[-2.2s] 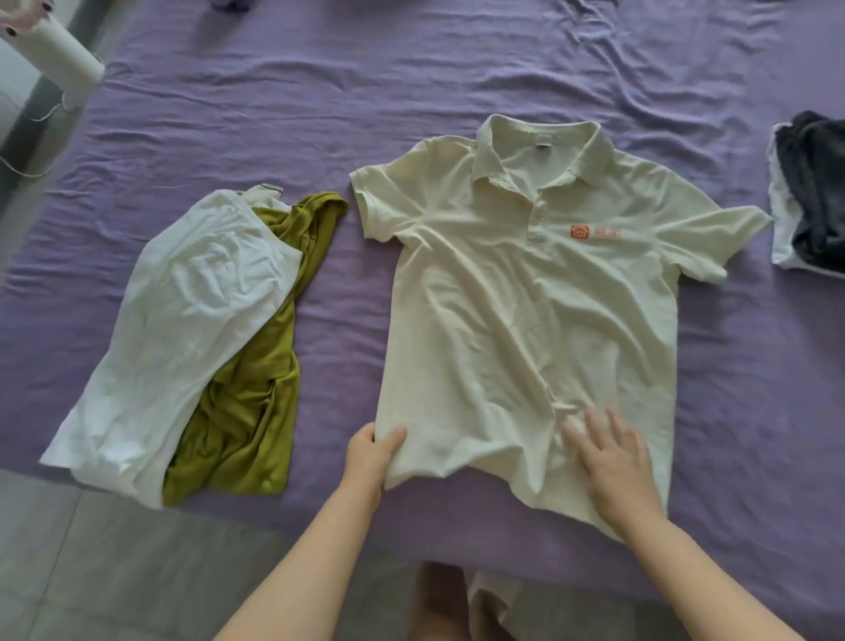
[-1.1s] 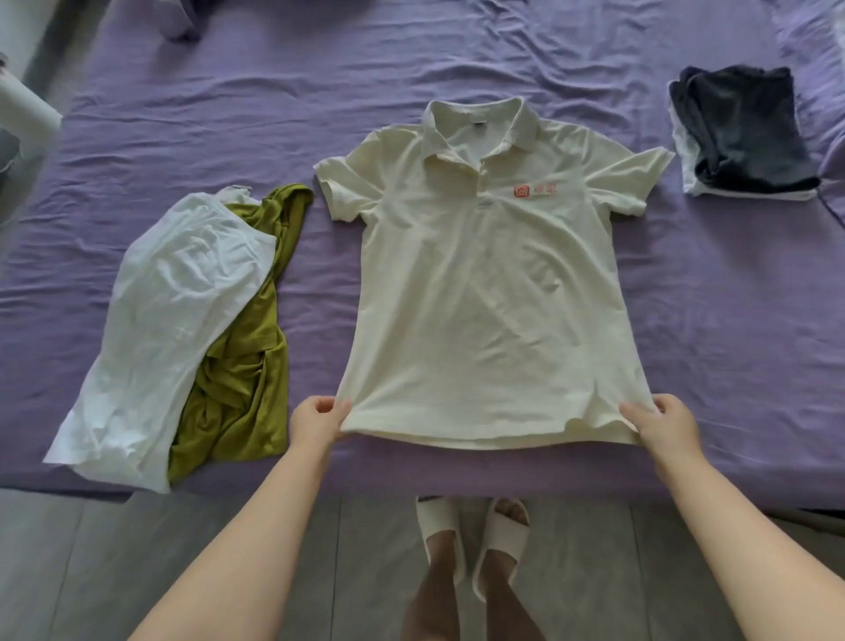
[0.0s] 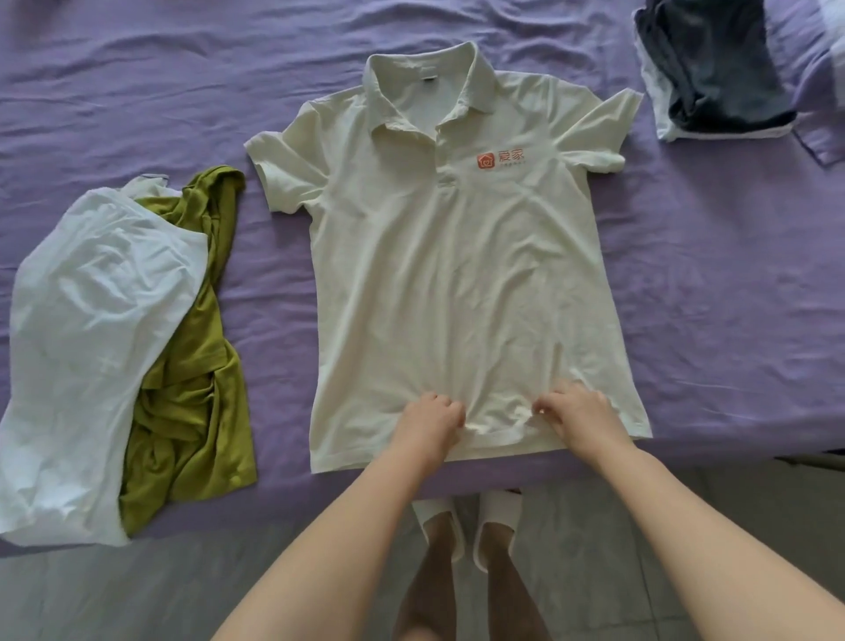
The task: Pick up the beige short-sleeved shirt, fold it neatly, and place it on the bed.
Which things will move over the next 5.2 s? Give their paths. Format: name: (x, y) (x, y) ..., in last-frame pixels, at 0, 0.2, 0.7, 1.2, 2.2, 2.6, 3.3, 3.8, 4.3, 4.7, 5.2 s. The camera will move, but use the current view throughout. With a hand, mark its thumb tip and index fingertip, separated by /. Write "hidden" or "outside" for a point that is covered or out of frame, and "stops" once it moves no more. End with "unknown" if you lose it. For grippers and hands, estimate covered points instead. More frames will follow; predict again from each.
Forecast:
beige polo shirt: (462, 264) (461, 269) (456, 271) (456, 271) (445, 210) (435, 219) (454, 221) (438, 190) (435, 191) (452, 199) (465, 256)
left hand: (453, 425)/(456, 412) (449, 430)/(454, 428) (500, 394)/(495, 399) (529, 290)/(528, 294) (576, 113)/(588, 139) (474, 135)/(489, 148) (292, 179)/(282, 180) (286, 160)/(278, 177) (272, 143)/(276, 143) (338, 164)/(344, 152) (331, 270)/(300, 239)
right hand: (544, 408)/(529, 401) (549, 424)/(534, 426) (594, 398)/(570, 385) (589, 256)/(586, 262) (604, 121)/(608, 121) (528, 118)/(529, 109) (339, 160)/(336, 143) (307, 152)/(304, 108) (329, 145)/(327, 133) (404, 227)/(402, 219) (408, 271)/(399, 237)

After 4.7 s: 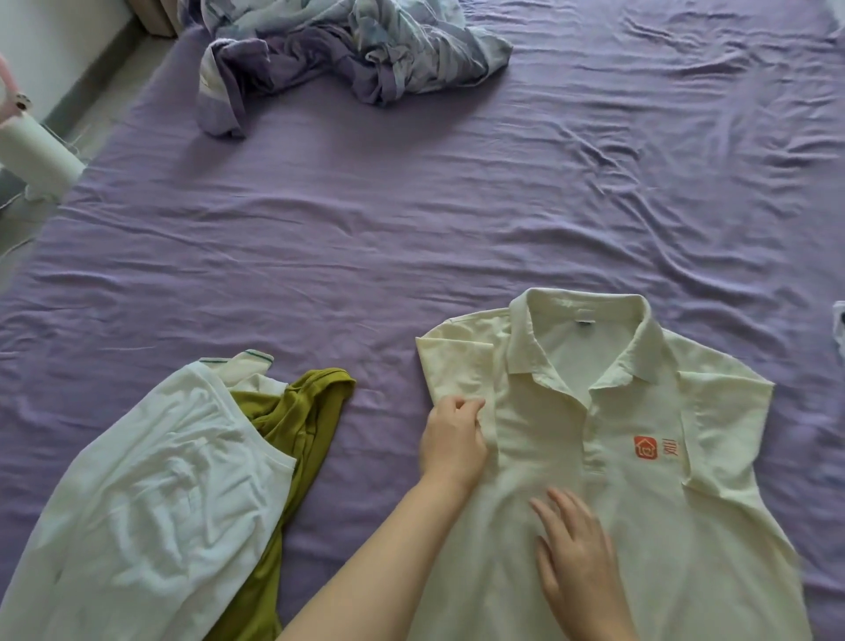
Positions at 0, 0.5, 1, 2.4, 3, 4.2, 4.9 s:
beige polo shirt: (601, 489) (600, 559) (610, 594) (577, 463) (572, 430) stops
left hand: (472, 416)/(479, 394) (434, 560)/(404, 496) outside (443, 383)/(452, 367) (473, 320)/(473, 316) (679, 339)/(663, 319) (684, 328)/(667, 296)
right hand: (544, 536)/(537, 510) (532, 585)/(524, 522) outside (667, 393)/(665, 396) (626, 324)/(622, 313) (757, 412)/(764, 413) (732, 422)/(741, 400)

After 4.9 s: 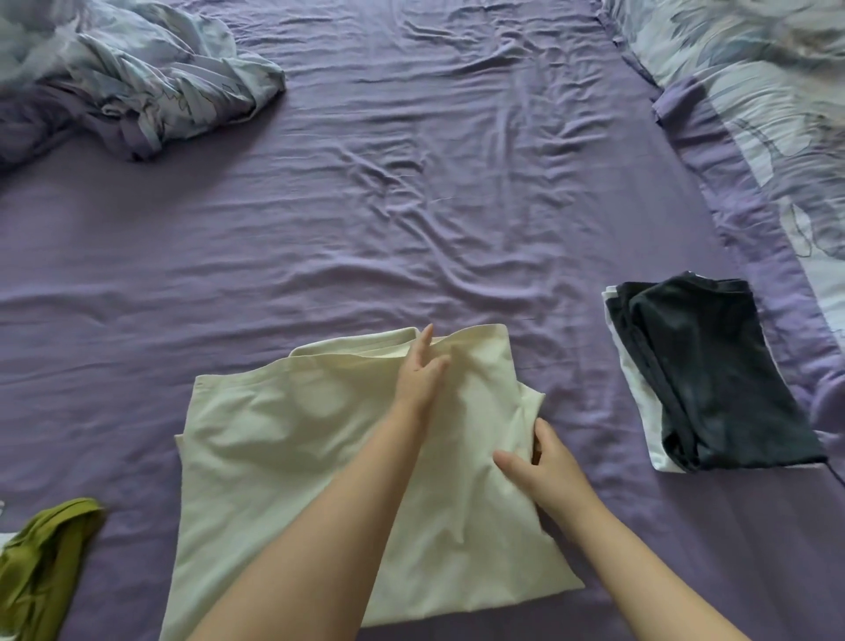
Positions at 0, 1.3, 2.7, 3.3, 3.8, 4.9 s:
beige polo shirt: (370, 482) (162, 548) outside outside outside outside
left hand: (447, 360)/(435, 325) (190, 546)/(188, 535) outside outside/(247, 633) outside/(251, 639) (652, 456)/(632, 455)
right hand: (495, 455)/(504, 426) (331, 523)/(336, 479) outside outside/(242, 599) outside/(306, 576) (771, 437)/(754, 402)

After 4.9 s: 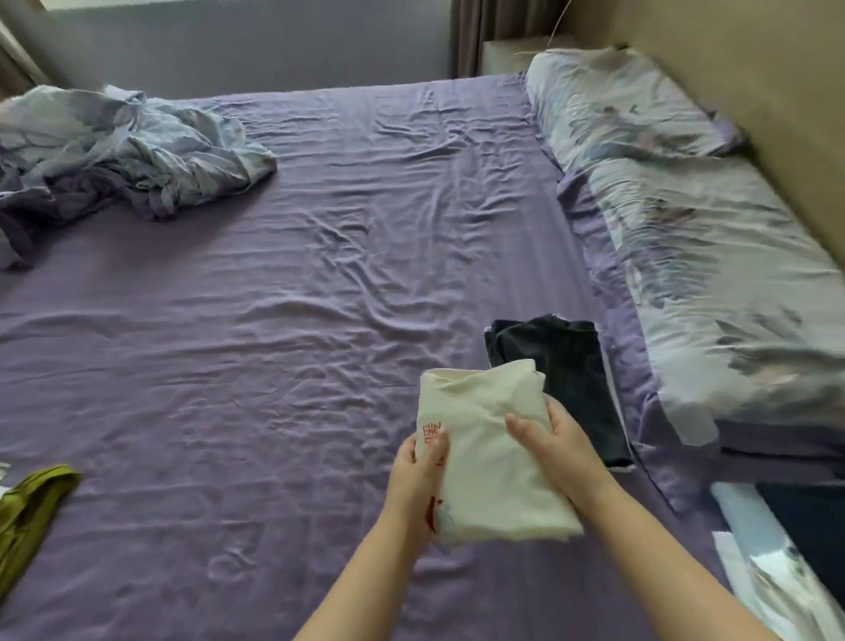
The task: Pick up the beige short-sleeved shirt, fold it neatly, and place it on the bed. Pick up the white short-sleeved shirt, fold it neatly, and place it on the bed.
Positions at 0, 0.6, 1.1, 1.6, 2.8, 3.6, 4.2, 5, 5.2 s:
beige polo shirt: (491, 453) (576, 394) (562, 385) (550, 390) (545, 418) stops
left hand: (444, 433)/(447, 438) (563, 393)/(512, 356) (550, 398)/(562, 361) (571, 419)/(537, 359) outside unknown
right hand: (507, 416)/(510, 396) (591, 371)/(606, 344) (587, 377)/(597, 345) (553, 389)/(573, 361) outside outside outside outside outside

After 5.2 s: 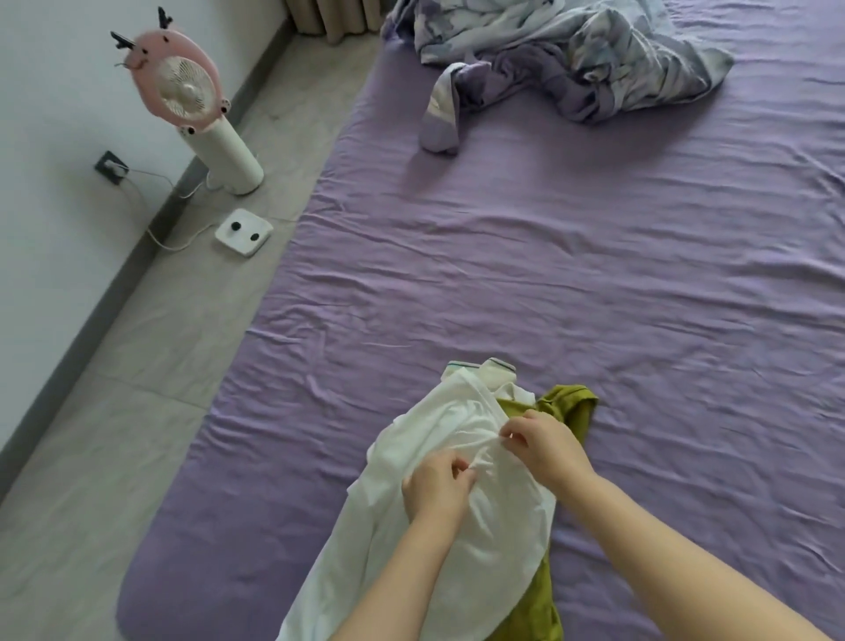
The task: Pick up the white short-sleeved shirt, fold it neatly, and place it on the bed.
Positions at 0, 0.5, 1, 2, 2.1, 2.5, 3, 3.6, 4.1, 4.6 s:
white short-sleeved T-shirt: (429, 522) (415, 626) outside hidden hidden hidden hidden hidden hidden outside
left hand: (471, 463)/(467, 462) (491, 489)/(463, 494) unknown
right hand: (500, 433)/(497, 429) (499, 459)/(514, 474) unknown

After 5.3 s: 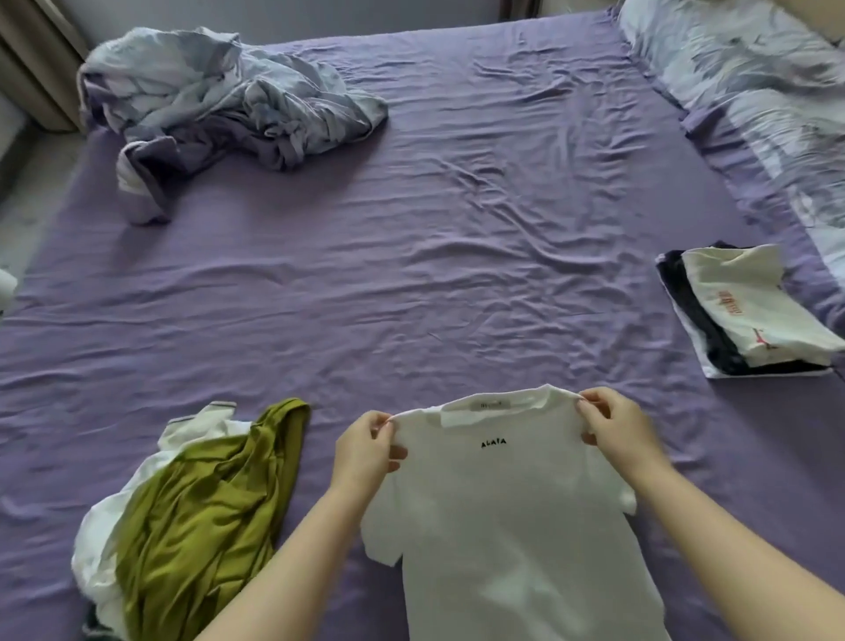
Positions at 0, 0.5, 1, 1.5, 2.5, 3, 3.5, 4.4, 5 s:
white short-sleeved T-shirt: (515, 529) (497, 414) (489, 420) (517, 407) (528, 399) (529, 396) (510, 436) (526, 499) (527, 518)
left hand: (388, 423)/(397, 429) (398, 329)/(389, 319) (550, 368)/(554, 351) (567, 326)/(568, 329) (596, 330)/(588, 334) (592, 322)/(598, 325) (580, 368)/(578, 349) (489, 627)/(476, 600) outside
right hand: (578, 402)/(571, 405) (558, 300)/(548, 291) (580, 369)/(576, 361) (594, 357)/(591, 354) (638, 330)/(641, 323) (619, 345)/(630, 344) (639, 368)/(647, 365) (683, 622)/outside outside/(700, 612)

